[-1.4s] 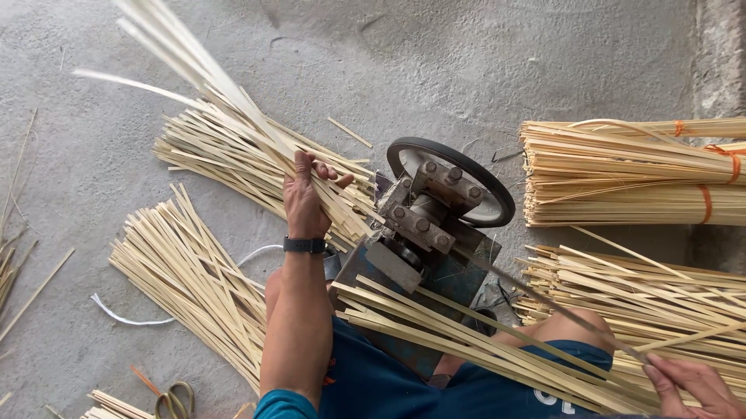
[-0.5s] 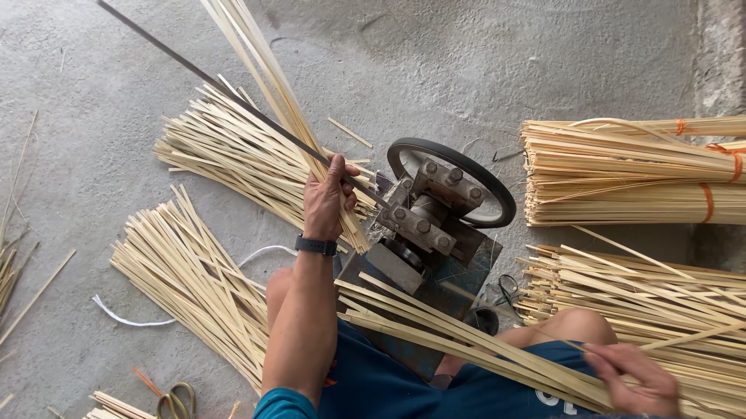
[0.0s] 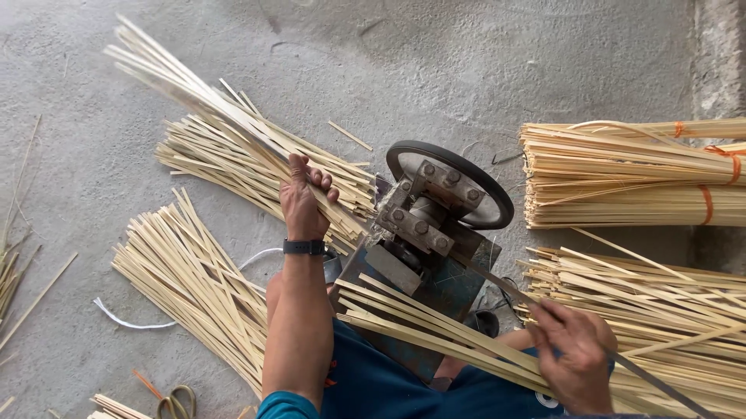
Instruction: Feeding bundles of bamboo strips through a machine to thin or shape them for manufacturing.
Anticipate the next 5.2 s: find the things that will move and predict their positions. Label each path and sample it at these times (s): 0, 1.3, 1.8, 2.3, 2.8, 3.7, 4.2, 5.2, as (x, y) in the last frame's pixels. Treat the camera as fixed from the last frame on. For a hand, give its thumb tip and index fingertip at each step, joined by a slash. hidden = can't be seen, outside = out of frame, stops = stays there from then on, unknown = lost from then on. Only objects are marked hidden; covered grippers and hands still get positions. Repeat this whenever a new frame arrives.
bunch of thin bamboo strips: (237, 126) (235, 129) (283, 104) (275, 107) (257, 123) (245, 127) (265, 111) (278, 113)
dark bamboo strip: (583, 338) (263, 134) (304, 109) (293, 110) hidden hidden hidden hidden
left hand: (290, 160)/(309, 163) (293, 159)/(303, 169) (337, 164)/(346, 167) (330, 162)/(337, 169) (312, 161)/(317, 166) (301, 159)/(309, 166) (320, 163)/(321, 165) (326, 163)/(329, 161)
right hand: (528, 329)/(531, 309) (612, 360)/(619, 354) (516, 345)/(520, 330) (618, 358)/(616, 356) (528, 333)/(534, 322) (640, 370)/(642, 370) (635, 357)/(639, 363) (549, 364)/(549, 362)

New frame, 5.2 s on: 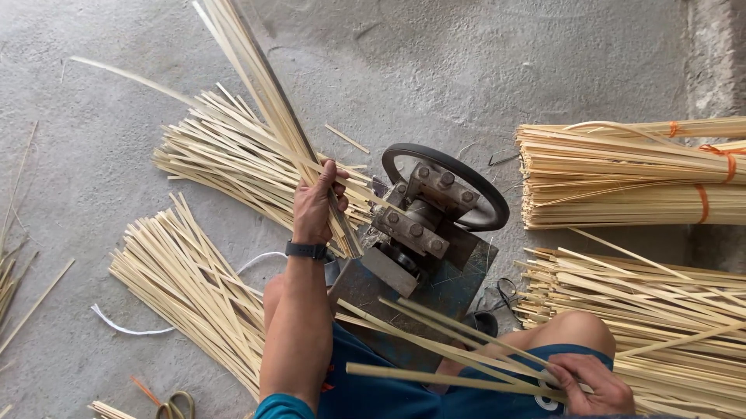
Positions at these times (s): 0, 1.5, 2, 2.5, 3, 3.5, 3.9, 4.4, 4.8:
bunch of thin bamboo strips: (280, 116) (271, 119) (260, 139) (282, 121) (285, 116) (252, 137) (288, 114) (288, 117) (259, 121)
small bunch of bamboo strips: (484, 358) (359, 375) (359, 375) (359, 375) (359, 375) (359, 375) (359, 375) (465, 333) hidden
left hand: (328, 166)/(331, 163) (326, 166)/(332, 167) (313, 166)/(323, 176) (338, 174)/(342, 172) (334, 162)/(339, 163) (304, 161)/(312, 171) (341, 170)/(335, 161) (339, 162)/(339, 158) (310, 154)/(317, 159)

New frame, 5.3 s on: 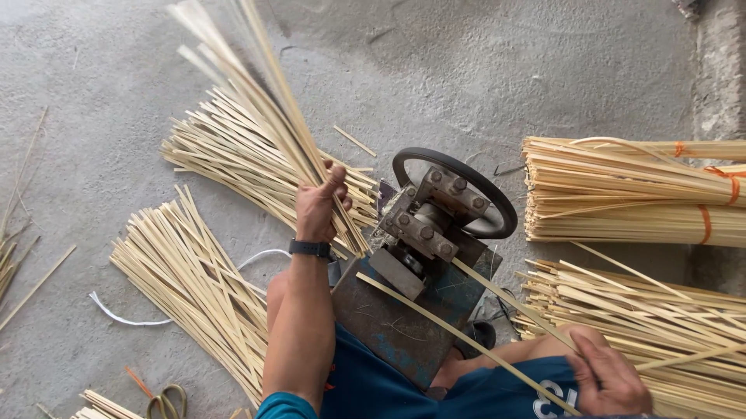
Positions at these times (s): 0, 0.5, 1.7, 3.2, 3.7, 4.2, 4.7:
bunch of thin bamboo strips: (286, 122) (301, 120) (315, 123) (191, 319) hidden hidden hidden
left hand: (332, 165)/(330, 162) (343, 169)/(341, 164) (353, 174)/(349, 167) (226, 334)/(213, 344) unknown
right hand: (571, 356)/(575, 337) (535, 381)/(534, 372) (579, 362)/(590, 345) unknown

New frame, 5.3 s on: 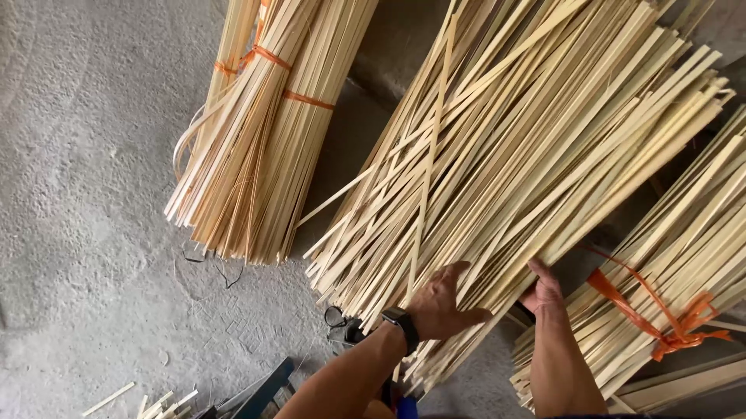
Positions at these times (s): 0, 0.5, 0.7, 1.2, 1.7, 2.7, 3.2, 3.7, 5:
thick bundle of bamboo strips: (565, 221) (576, 243) (565, 236) (569, 224) (612, 268) hidden hidden outside outside
left hand: (491, 314)/(464, 259) (522, 313)/(496, 245) (494, 304)/(461, 247) (477, 317)/(461, 247) (514, 385)/(507, 272) unknown
right hand: (527, 256)/(528, 252) (513, 279)/(515, 271) (503, 260)/(500, 252) (507, 253)/(505, 251) (523, 311)/(537, 291) (525, 395)/(553, 348) unknown

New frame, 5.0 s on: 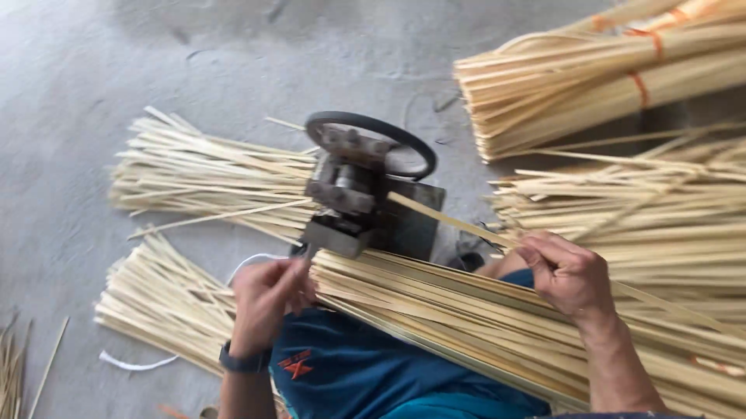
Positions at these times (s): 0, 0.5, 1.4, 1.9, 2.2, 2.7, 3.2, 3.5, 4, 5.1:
handful of thin bamboo strips: hidden (287, 175) (242, 147) (261, 134) (245, 139) (241, 142) (245, 133) (230, 141) (238, 138) (195, 148)
dark mottled bamboo strip: hidden hidden hidden hidden (579, 290) (524, 269) (183, 130) (160, 137) hidden hidden
left hand: (301, 265)/(311, 272) (302, 169)/(297, 159) (256, 168)/(272, 156) (291, 159)/(307, 158) (273, 161)/(289, 154) (268, 164)/(285, 162) (277, 159)/(296, 158) (261, 160)/(283, 157) (278, 160)/(297, 170) (235, 170)/(259, 168)
right hand: (521, 248)/(522, 242) (471, 278)/(472, 266) (534, 269)/(534, 271) (509, 298)/(509, 295) (594, 297)/(597, 298) (496, 287)/(505, 271) (530, 313)/(531, 294) (545, 320)/(547, 318) (538, 280)/(537, 276) (547, 282)/(547, 277)

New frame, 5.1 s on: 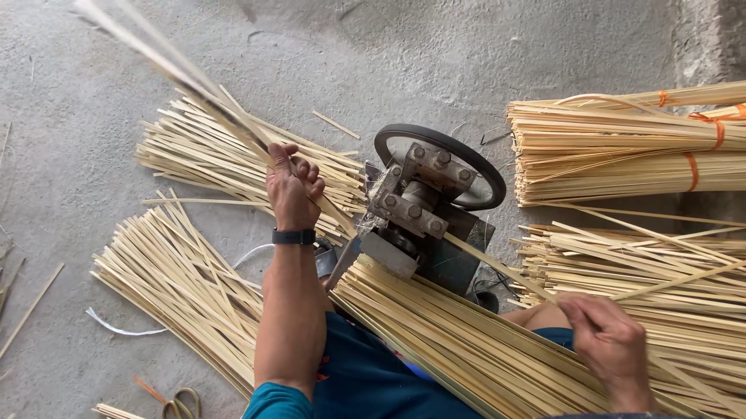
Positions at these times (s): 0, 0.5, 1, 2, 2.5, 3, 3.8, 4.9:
handful of thin bamboo strips: (233, 119) (288, 105) (237, 115) (282, 110) (234, 119) (279, 113) (227, 119) (246, 117)
dark bamboo strip: hidden hidden hidden hidden (586, 315) (353, 182) hidden hidden
left hand: (269, 148)/(293, 149) (320, 143)/(337, 147) (277, 144)/(297, 145) (315, 143)/(327, 148) (269, 144)/(286, 146) (309, 142)/(319, 151) (261, 146)/(279, 145) (280, 142)/(291, 140)
right hand: (564, 305)/(562, 300) (514, 327)/(514, 321) (617, 342)/(615, 331) (550, 335)/(550, 329) (569, 312)/(570, 302) (516, 338)/(519, 333) (611, 337)/(612, 327) (584, 317)/(589, 306)

